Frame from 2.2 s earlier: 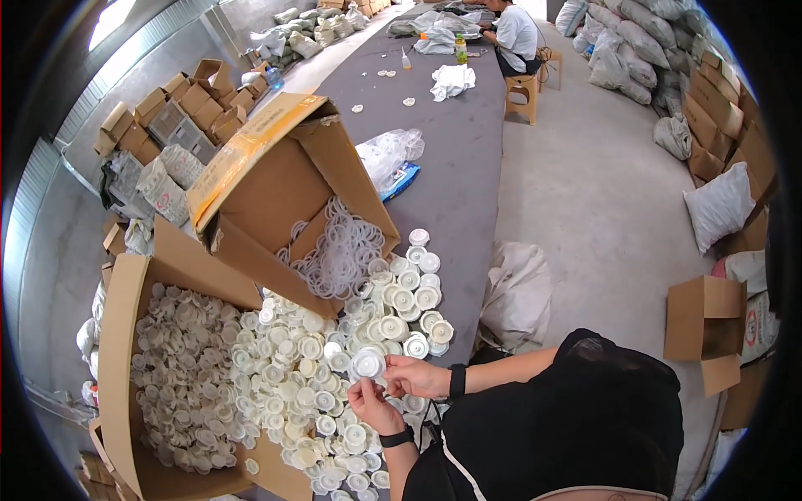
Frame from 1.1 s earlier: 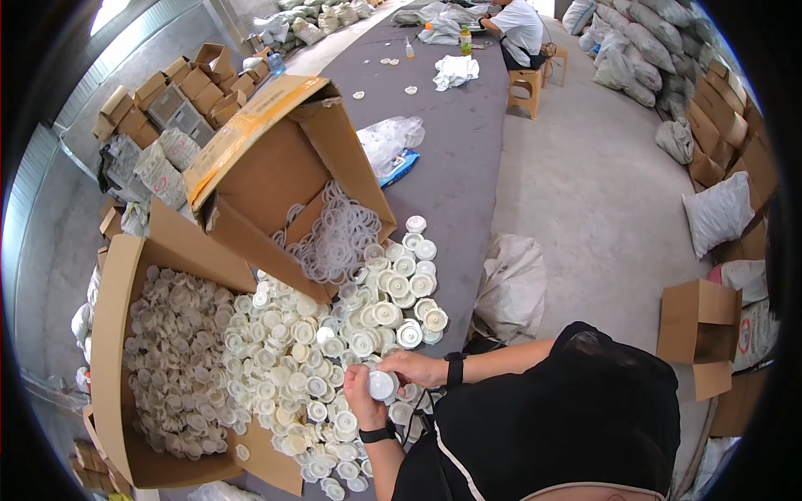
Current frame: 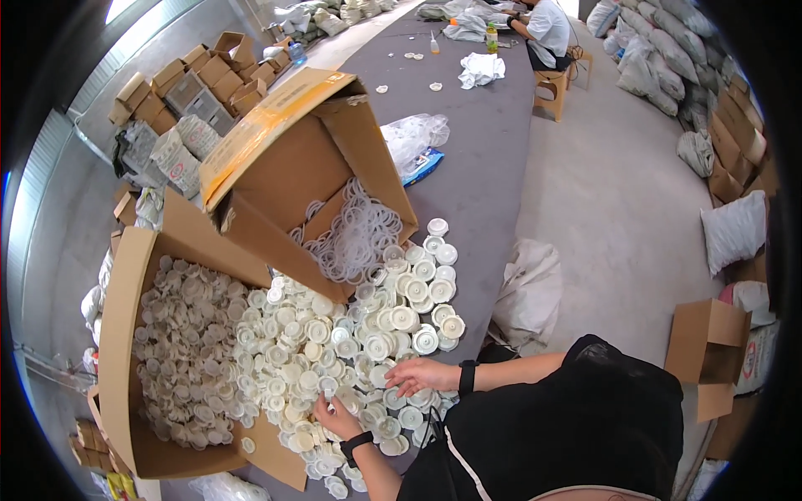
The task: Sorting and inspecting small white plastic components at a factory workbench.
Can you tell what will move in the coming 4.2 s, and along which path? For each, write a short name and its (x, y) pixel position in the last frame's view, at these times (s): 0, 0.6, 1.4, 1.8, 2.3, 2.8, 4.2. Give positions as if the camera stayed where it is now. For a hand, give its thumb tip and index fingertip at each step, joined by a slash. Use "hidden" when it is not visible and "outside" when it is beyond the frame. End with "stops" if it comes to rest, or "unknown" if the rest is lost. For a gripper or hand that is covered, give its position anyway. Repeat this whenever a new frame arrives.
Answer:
white round plastic lid: hidden (433, 306) (428, 304) (410, 322) (383, 348) (375, 366) (390, 401)
translucent sealing ring: hidden hidden (343, 287) (406, 324) (381, 351) (374, 368) hidden
left hand: (335, 399)/(323, 394) (384, 300)/(378, 291) (349, 289)/(346, 289) (410, 330)/(408, 333) (394, 361)/(388, 363) (376, 384)/(366, 379) (366, 396)/(374, 396)
right hand: (397, 372)/(387, 378) (443, 298)/(435, 304) (435, 301)/(430, 308) (417, 331)/(414, 333) (400, 355)/(396, 360) (390, 366)/(389, 368) (391, 381)/(389, 391)

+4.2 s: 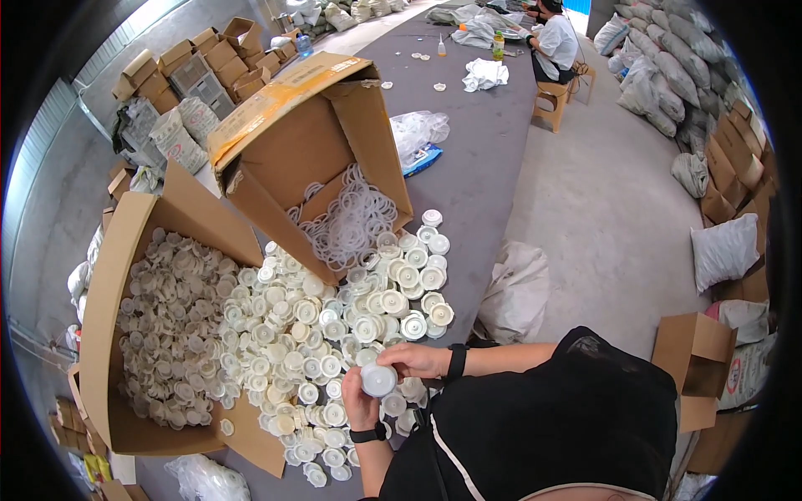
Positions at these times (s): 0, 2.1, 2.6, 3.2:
white round plastic lid: hidden (369, 355) (357, 355) (400, 305)
left hand: (354, 373)/(363, 374) (302, 386)/(292, 383) (341, 353)/(346, 353) (377, 301)/(384, 302)
right hand: (380, 359)/(378, 370) (378, 351)/(374, 360) (381, 347)/(372, 349) (414, 301)/(408, 305)

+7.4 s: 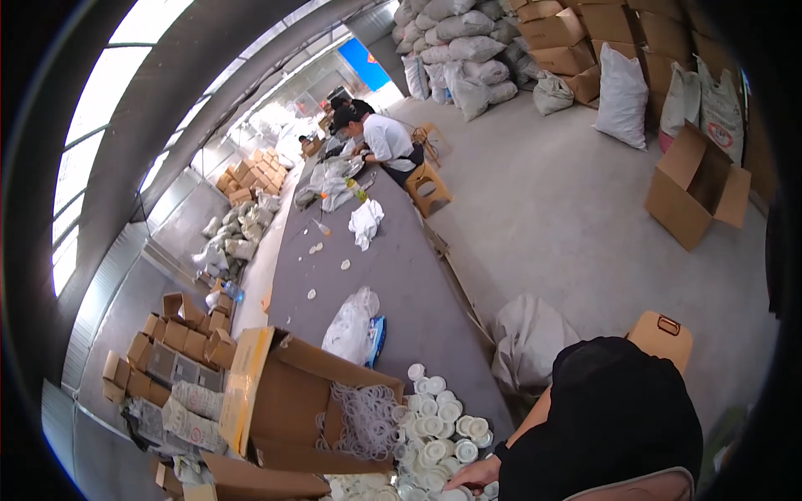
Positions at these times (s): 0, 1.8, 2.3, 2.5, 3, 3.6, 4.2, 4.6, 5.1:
white round plastic lid: hidden hidden hidden hidden hidden (440, 465) (445, 435) (427, 453) (431, 479)
translucent sealing ring: hidden hidden hidden hidden hidden hidden hidden (418, 464) (431, 481)
right hand: (444, 485)/(452, 492) (459, 496)/(461, 497) (457, 497)/(461, 498) (459, 491)/(463, 494) (466, 484)/(468, 492) (441, 460)/(440, 463) (448, 425)/(448, 432) (434, 442)/(434, 447) (440, 474)/(440, 477)

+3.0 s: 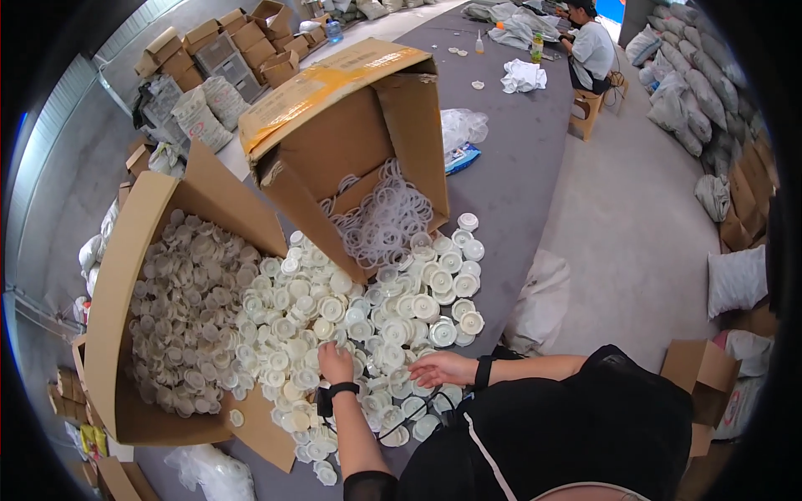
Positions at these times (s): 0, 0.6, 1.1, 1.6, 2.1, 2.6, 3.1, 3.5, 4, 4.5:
white round plastic lid: hidden (415, 323) (446, 301) (423, 303) (410, 334) (409, 366) (423, 391) hidden hidden hidden
translucent sealing ring: hidden hidden hidden (406, 305) (408, 336) (409, 366) hidden hidden hidden hidden
left hand: (344, 351)/(337, 346) (397, 316)/(401, 317) (381, 269)/(373, 269) (395, 311)/(396, 309) (395, 351)/(392, 353) (387, 371)/(390, 366) (405, 373)/(410, 376) (367, 375)/(361, 373) (351, 367)/(347, 362) (408, 323)/(415, 325)
right hand: (418, 363)/(411, 370) (424, 320)/(416, 320) (458, 294)/(449, 299) (440, 300)/(433, 303) (427, 340)/(421, 340) (424, 352)/(421, 362) (420, 371)/(423, 384) (411, 370)/(400, 366) (423, 359)/(410, 362) (438, 327)/(432, 329)

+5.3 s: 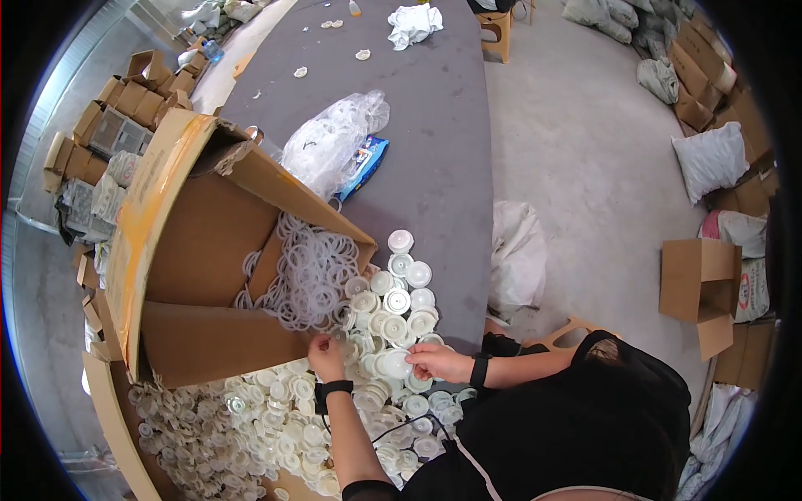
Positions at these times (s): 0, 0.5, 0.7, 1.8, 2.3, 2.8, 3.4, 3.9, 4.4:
white round plastic lid: (397, 363) (393, 389) (395, 404) (403, 444) hidden hidden hidden hidden hidden
white round plastic lid: hidden hidden hidden hidden hidden hidden (405, 375) (410, 353) (401, 362)
translucent sealing ring: (328, 333) (392, 395) (395, 408) hidden hidden hidden hidden hidden hidden
left hand: (335, 340)/(331, 339) (398, 397)/(395, 397) (406, 415)/(403, 414) (379, 442)/(389, 439) (354, 430)/(353, 427) (340, 435)/(329, 434) (359, 363)/(357, 357) (326, 317)/(313, 307) (320, 340)/(318, 341)
right hand: (408, 358)/(409, 361) (406, 384)/(405, 385) (409, 399)/(405, 400) (401, 433)/(406, 447) (404, 425)/(397, 426) (401, 414)/(394, 420) (413, 372)/(413, 373) (419, 349)/(420, 350) (411, 358)/(411, 360)

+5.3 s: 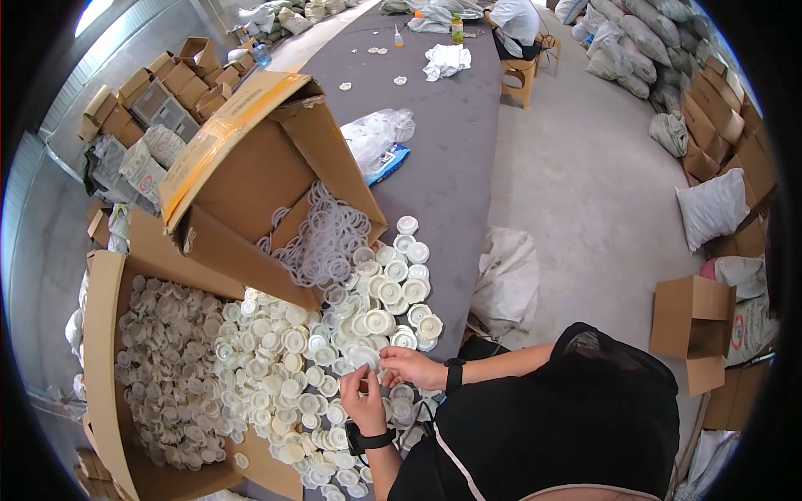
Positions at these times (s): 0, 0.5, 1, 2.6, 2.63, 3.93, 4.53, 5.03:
white round plastic lid: (365, 361) (358, 376) (358, 381) (370, 386) (366, 382) hidden hidden hidden
white round plastic lid: hidden hidden hidden hidden hidden (370, 344) (383, 320) (375, 321)
translucent sealing ring: (363, 364) (357, 378) (358, 381) hidden hidden hidden hidden hidden
translucent sealing ring: hidden hidden hidden hidden hidden hidden (329, 298) (348, 323)
left hand: (372, 376)/(368, 370) (359, 387)/(353, 383) (363, 385)/(356, 381) (347, 384)/(352, 385) (340, 385)/(345, 385) (350, 344)/(357, 344) (332, 303)/(324, 296) (339, 325)/(340, 323)
right hand: (381, 363)/(380, 364) (376, 369)/(369, 370) (374, 381)/(368, 374) (382, 377)/(378, 379) (381, 376)/(373, 374) (386, 334)/(379, 337) (393, 320)/(396, 327) (384, 323)/(386, 327)

